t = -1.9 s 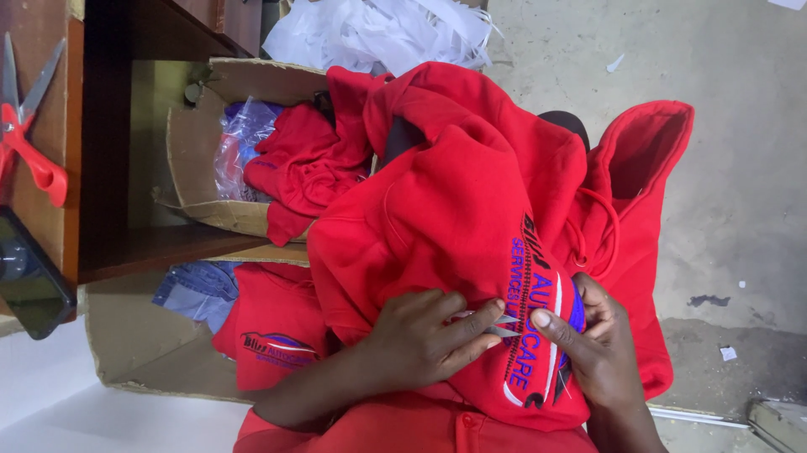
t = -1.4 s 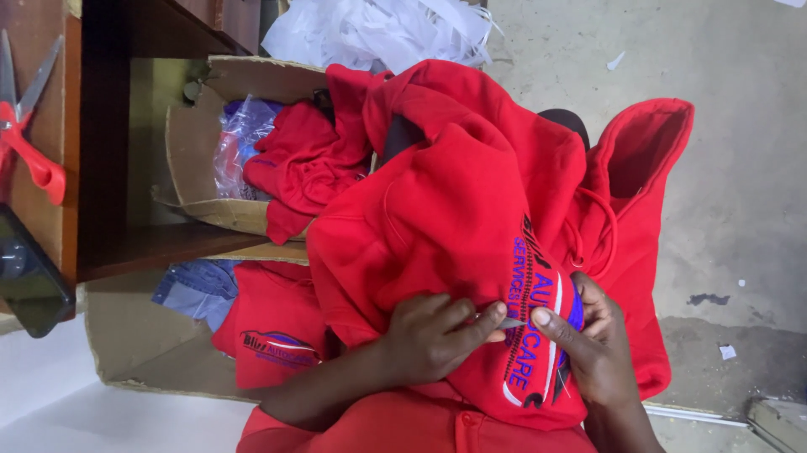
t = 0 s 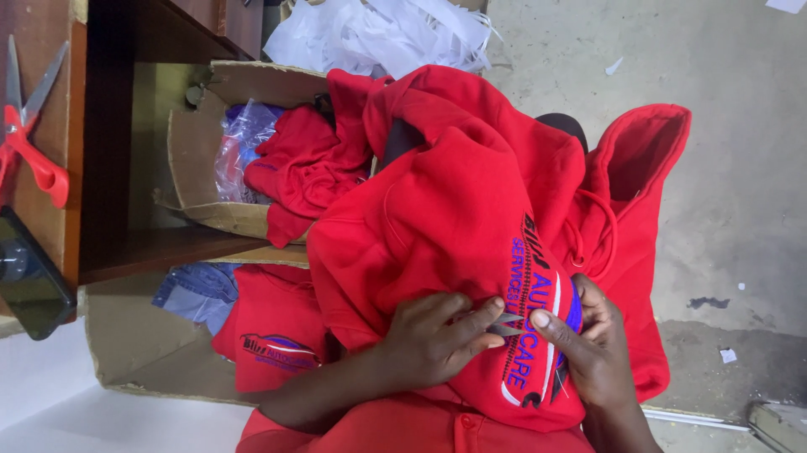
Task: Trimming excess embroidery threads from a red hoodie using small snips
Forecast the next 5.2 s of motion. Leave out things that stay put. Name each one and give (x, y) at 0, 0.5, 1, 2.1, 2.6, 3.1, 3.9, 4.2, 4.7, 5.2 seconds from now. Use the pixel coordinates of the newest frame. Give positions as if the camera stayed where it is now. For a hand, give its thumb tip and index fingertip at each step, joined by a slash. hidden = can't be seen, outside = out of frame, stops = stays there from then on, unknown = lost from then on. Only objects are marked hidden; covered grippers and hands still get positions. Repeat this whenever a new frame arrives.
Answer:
right hand: (535, 314)/(551, 315) (535, 314)/(560, 319) (537, 315)/(564, 321) (533, 316)/(563, 323) (532, 315)/(560, 321) (534, 316)/(559, 318) (530, 316)/(563, 324) (529, 319)/(557, 323) (533, 316)/(565, 327) (533, 316)/(565, 327)

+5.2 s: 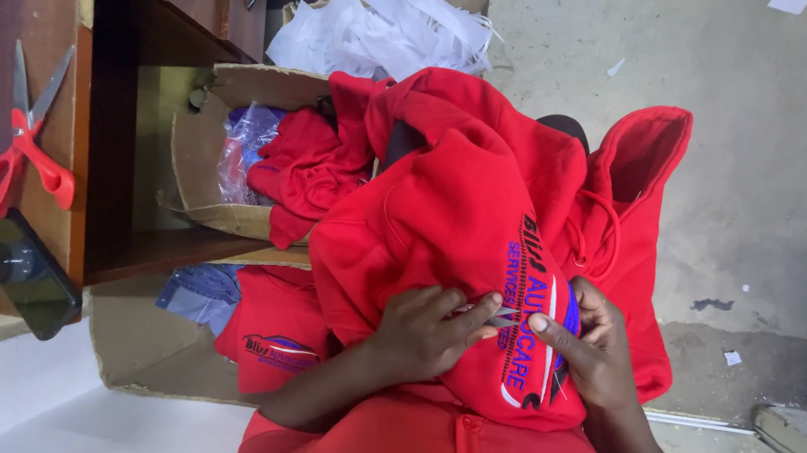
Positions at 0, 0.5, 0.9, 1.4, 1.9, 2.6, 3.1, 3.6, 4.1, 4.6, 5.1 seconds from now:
small metal thread snips: (494, 316) (500, 314) (497, 309) hidden hidden hidden (499, 324) (509, 300) (511, 300) (515, 305) (517, 304)
left hand: (497, 330)/(497, 299) (502, 327)/(500, 299) (499, 324)/(497, 296) (498, 407)/(506, 396) (465, 365)/(510, 357) (502, 385)/(533, 366) (502, 344)/(522, 314) (509, 315)/(515, 281) (504, 315)/(512, 285) (509, 318)/(517, 288) (510, 313)/(519, 290)
right hand: (533, 317)/(566, 328) (531, 317)/(566, 326) (530, 318)/(562, 326) (551, 297)/(552, 294) (552, 280)/(534, 266) (555, 281)/(542, 274) (527, 272)/(520, 264) (548, 270)/(545, 260) (545, 274)/(543, 270) (548, 276)/(542, 270) (548, 278)/(538, 265)

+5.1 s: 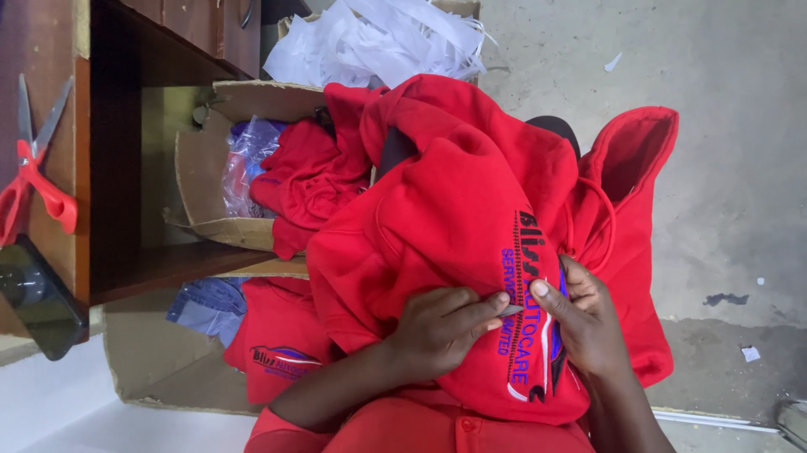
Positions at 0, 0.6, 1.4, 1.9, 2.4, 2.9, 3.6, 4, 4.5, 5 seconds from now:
right hand: (535, 283)/(526, 270) (533, 287)/(527, 276) (533, 289)/(530, 286) (529, 292)/(527, 288) (530, 292)/(527, 287) (528, 293)/(520, 277) (526, 294)/(522, 283) (526, 294)/(520, 284) (525, 297)/(520, 288) (527, 294)/(518, 276)

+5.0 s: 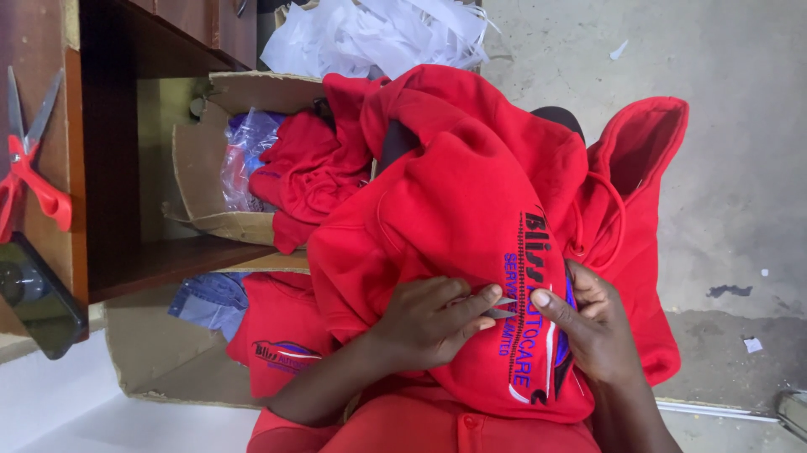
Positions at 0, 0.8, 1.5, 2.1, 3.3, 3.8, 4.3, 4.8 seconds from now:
right hand: (533, 293)/(524, 275) (533, 295)/(526, 280) (532, 295)/(530, 290) (533, 293)/(530, 286) (538, 293)/(529, 275) (535, 295)/(528, 280) (534, 296)/(529, 284) (533, 296)/(530, 289)

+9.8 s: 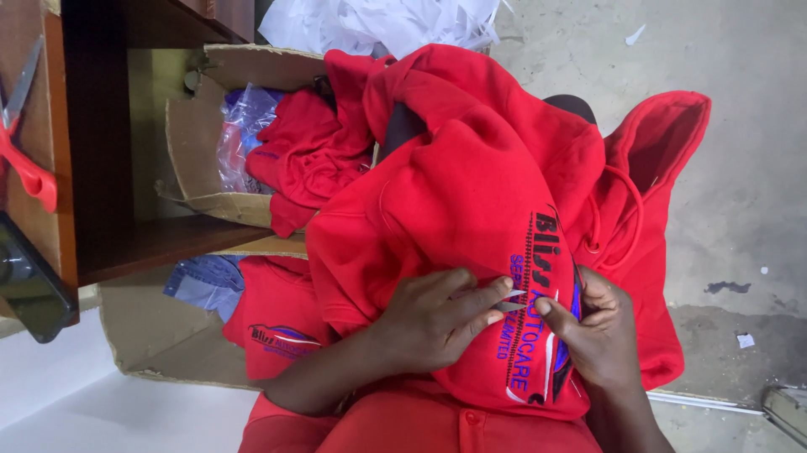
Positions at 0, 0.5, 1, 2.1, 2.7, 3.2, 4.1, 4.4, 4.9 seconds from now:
left hand: (497, 315)/(508, 282) (497, 314)/(507, 281) (499, 313)/(507, 280) (503, 307)/(507, 280) (503, 311)/(508, 279) (502, 301)/(509, 282) (499, 304)/(501, 273) (501, 305)/(504, 274) (500, 296)/(508, 275)

